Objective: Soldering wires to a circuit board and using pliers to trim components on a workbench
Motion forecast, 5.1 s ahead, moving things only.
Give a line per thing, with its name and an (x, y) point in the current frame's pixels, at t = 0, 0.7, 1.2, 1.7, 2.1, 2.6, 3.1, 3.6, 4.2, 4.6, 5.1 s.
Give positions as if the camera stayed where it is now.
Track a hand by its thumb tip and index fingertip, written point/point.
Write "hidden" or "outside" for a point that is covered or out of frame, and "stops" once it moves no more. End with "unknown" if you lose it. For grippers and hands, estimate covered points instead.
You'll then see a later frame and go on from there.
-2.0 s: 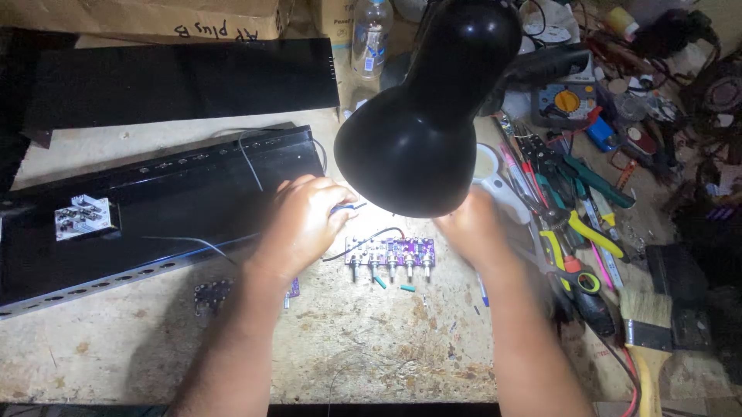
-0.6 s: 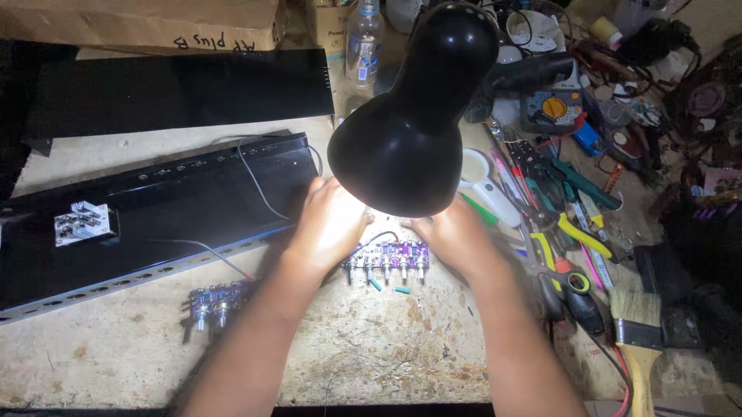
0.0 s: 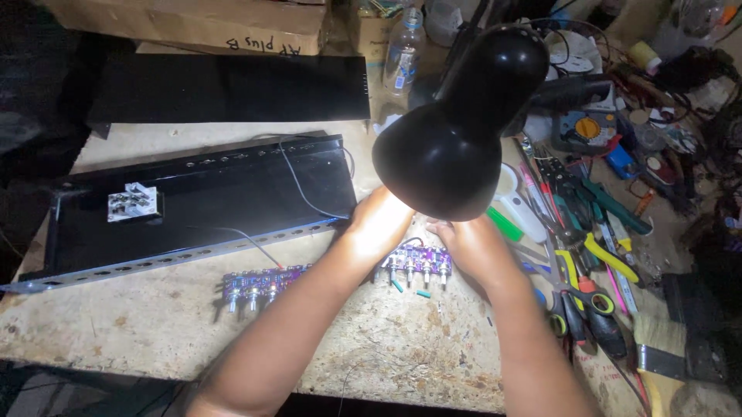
long gray cable: (297, 183) (284, 126) (283, 124) (279, 126) (274, 127) (283, 127) (281, 128) (277, 129) (275, 130) (277, 131) (287, 132)
blue-handled cutting pliers: (531, 268) (531, 268) (531, 268) (531, 268) (531, 268) (531, 268) (531, 268) (531, 268) (531, 268) (531, 268) (515, 273)
small teal sleeve: (423, 294) (423, 294) (423, 294) (423, 294) (423, 294) (423, 294) (423, 294) (423, 294) (418, 292) (419, 296) (461, 259)
left hand: (410, 207)/(408, 201) (317, 188)/(328, 180) (293, 172)/(298, 160) (297, 174)/(301, 165) (316, 179)/(321, 168) (336, 181)/(340, 174) (357, 194)/(361, 188) (366, 195)/(367, 192) (351, 189)/(353, 185) (328, 173)/(331, 168) (251, 128)/(256, 131)
right hand: (432, 226)/(440, 214) (435, 223)/(436, 216) (431, 219)/(436, 212) (349, 181)/(338, 176) (483, 194)/(479, 191) (538, 206)/(537, 193) (487, 246)/(487, 234) (437, 286)/(431, 282) (425, 298)/(433, 296) (426, 297)/(426, 296) (467, 262)/(469, 272)

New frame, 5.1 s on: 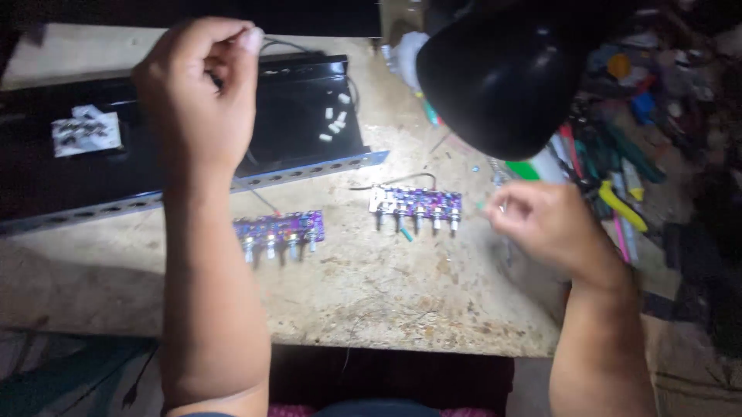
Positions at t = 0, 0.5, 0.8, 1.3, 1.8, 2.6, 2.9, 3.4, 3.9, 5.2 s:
purple circuit board with black wire: (415, 203) (415, 203) (415, 203) (415, 203) (415, 203) (440, 193) (469, 179) (424, 197) (426, 208) (426, 208)
purple circuit board with red-tipped wire: (274, 231) (274, 231) (274, 231) (274, 231) (274, 231) (272, 229) (266, 220) (262, 219) (258, 220) (288, 223)
long gray cable: (284, 45) (298, 49) (283, 45) (282, 43) (274, 38) (251, 65) stops
blue-handled cutting pliers: (533, 225) (525, 228) (523, 226) (616, 185) stops
small teal sleeve: (480, 207) (468, 169) stops
left hand: (243, 29)/(250, 36) (277, 51)/(279, 59) (295, 60)/(294, 65) (295, 58)/(293, 69) (305, 52)/(306, 58) (264, 254)/(255, 215) (247, 228)/(246, 216) (236, 234)/(231, 216) (225, 237)/(220, 220) (249, 217)/(245, 199)
right hand: (490, 212)/(493, 222) (508, 227)/(512, 201) (525, 250)/(523, 230) (646, 202)/(629, 189) (488, 223)/(499, 194) (457, 193)/(452, 160) (495, 166)/(487, 158) (443, 207)/(440, 190) (339, 243)/(337, 237) (479, 205)/(467, 170)

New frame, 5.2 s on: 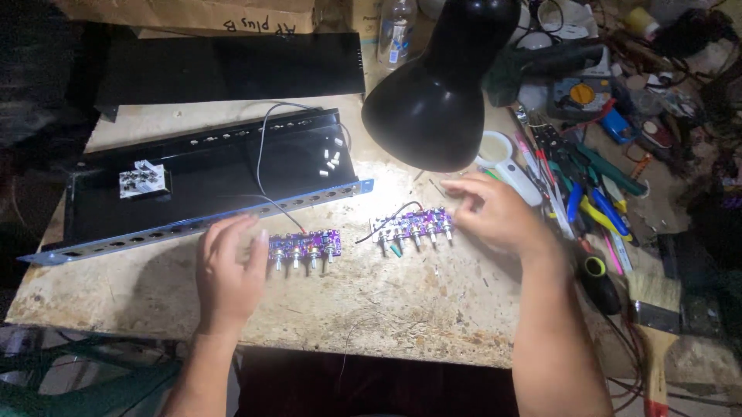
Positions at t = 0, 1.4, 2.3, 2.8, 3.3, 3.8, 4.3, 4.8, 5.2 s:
long gray cable: (265, 119) (259, 122) (273, 112) (283, 103) (181, 87) (191, 196) (199, 294) (224, 307) (224, 306)
slim craft knife: hidden hidden hidden hidden hidden (485, 189) (471, 187) (459, 188) (468, 186)
left hand: (259, 235)/(256, 221) (261, 147)/(259, 146) (334, 171)/(342, 159) (328, 136)/(333, 136) (12, 45)/(9, 21) (249, 257)/(258, 243) (390, 270)/(392, 260) (387, 253)/(392, 254) (396, 258)/(394, 259)
right hand: (454, 218)/(442, 189) (487, 184)/(487, 171) (531, 174)/(533, 168) (475, 228)/(482, 212) (474, 220)/(483, 216) (489, 203)/(491, 202) (458, 198)/(457, 193) stops

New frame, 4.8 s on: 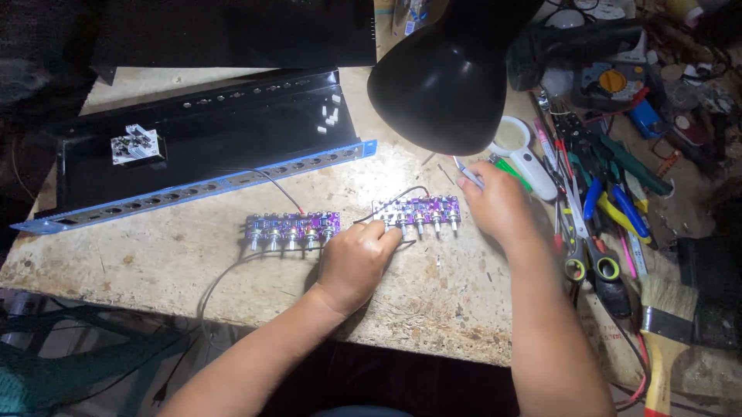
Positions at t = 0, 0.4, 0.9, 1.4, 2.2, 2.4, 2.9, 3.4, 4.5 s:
long gray cable: (215, 284) (215, 283) (249, 284) (239, 276) (233, 266) (245, 275) (278, 298) (285, 292) (284, 290)
slim craft knife: (470, 175) (479, 173) (467, 182) (491, 166) (502, 148) (498, 152) (417, 257) (434, 252) (414, 256)
left hand: (388, 240)/(394, 241) (397, 245)/(395, 246) (420, 202)/(421, 195) (410, 210)/(400, 195) (395, 231)/(395, 227) (386, 241)/(388, 242) (392, 245)/(394, 240) (402, 242)/(399, 239) (394, 240)/(394, 238)
right hand: (466, 182)/(467, 177) (466, 186)/(463, 181) (436, 192)/(430, 190) (460, 174)/(461, 164) (491, 155)/(486, 141) (492, 172)/(485, 145) (419, 272)/(422, 248) (432, 269)/(435, 249) (422, 281)/(418, 263)

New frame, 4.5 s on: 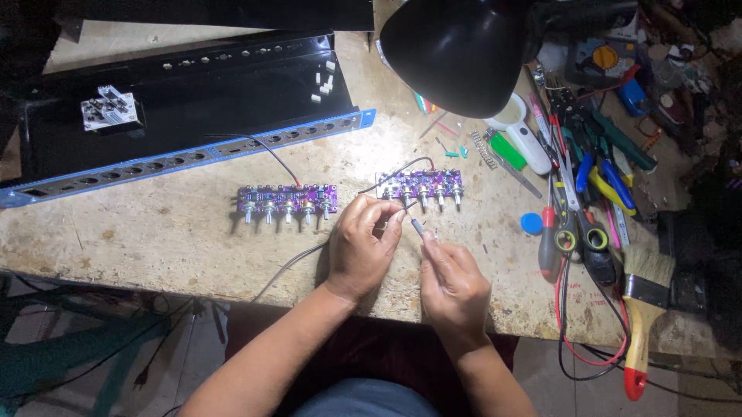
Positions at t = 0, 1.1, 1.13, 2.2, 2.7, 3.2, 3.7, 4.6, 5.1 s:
slim craft knife: (420, 229) (416, 227) (417, 227) (414, 226) (417, 227) (416, 227) (410, 230) (419, 232) (445, 229)
left hand: (400, 213)/(399, 211) (398, 210)/(398, 209) (398, 210)/(399, 209) (396, 211)/(396, 207) (400, 213)/(400, 211) (398, 215)/(397, 213) (391, 214)/(389, 216) (405, 221)/(402, 234) (415, 229)/(406, 245)
right hand: (427, 254)/(424, 236) (424, 252)/(422, 232) (424, 252)/(421, 233) (422, 251)/(420, 233) (422, 251)/(420, 233) (419, 251)/(420, 234) (414, 258)/(412, 241) (424, 258)/(425, 240) (424, 239)/(428, 216)

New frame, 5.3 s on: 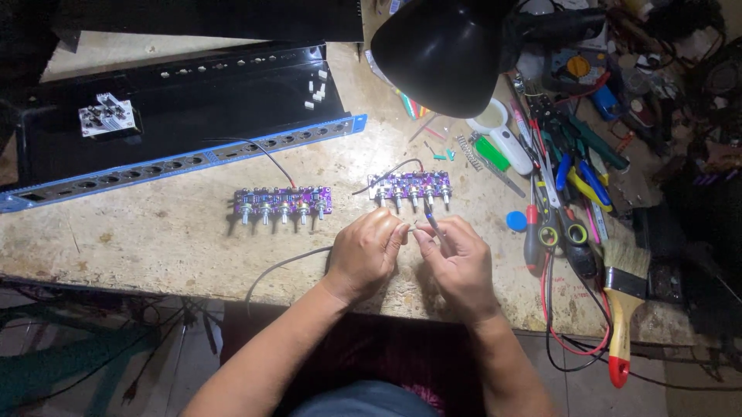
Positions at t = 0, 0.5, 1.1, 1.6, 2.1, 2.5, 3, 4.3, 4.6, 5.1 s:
long gray cable: (278, 265) (279, 263) (282, 265) (280, 267) (283, 271) (430, 157) (428, 156) (431, 151) stops
slim craft knife: (435, 226) (449, 239) (440, 243) (448, 251) (457, 221) (487, 157) hidden hidden hidden hidden
left hand: (406, 227)/(399, 241) (407, 236)/(409, 234) (401, 238)/(412, 242) (405, 251)/(401, 250) (404, 227)/(403, 224) (429, 163)/(431, 158) (430, 162)/(430, 154) (429, 153)/(429, 149) stops
right hand: (415, 232)/(416, 227) (421, 238)/(424, 236) (415, 250)/(420, 241) (443, 251)/(440, 249) (440, 227)/(441, 216) (501, 177)/(493, 170) (471, 163)/(471, 144) (463, 157)/(450, 145) stops

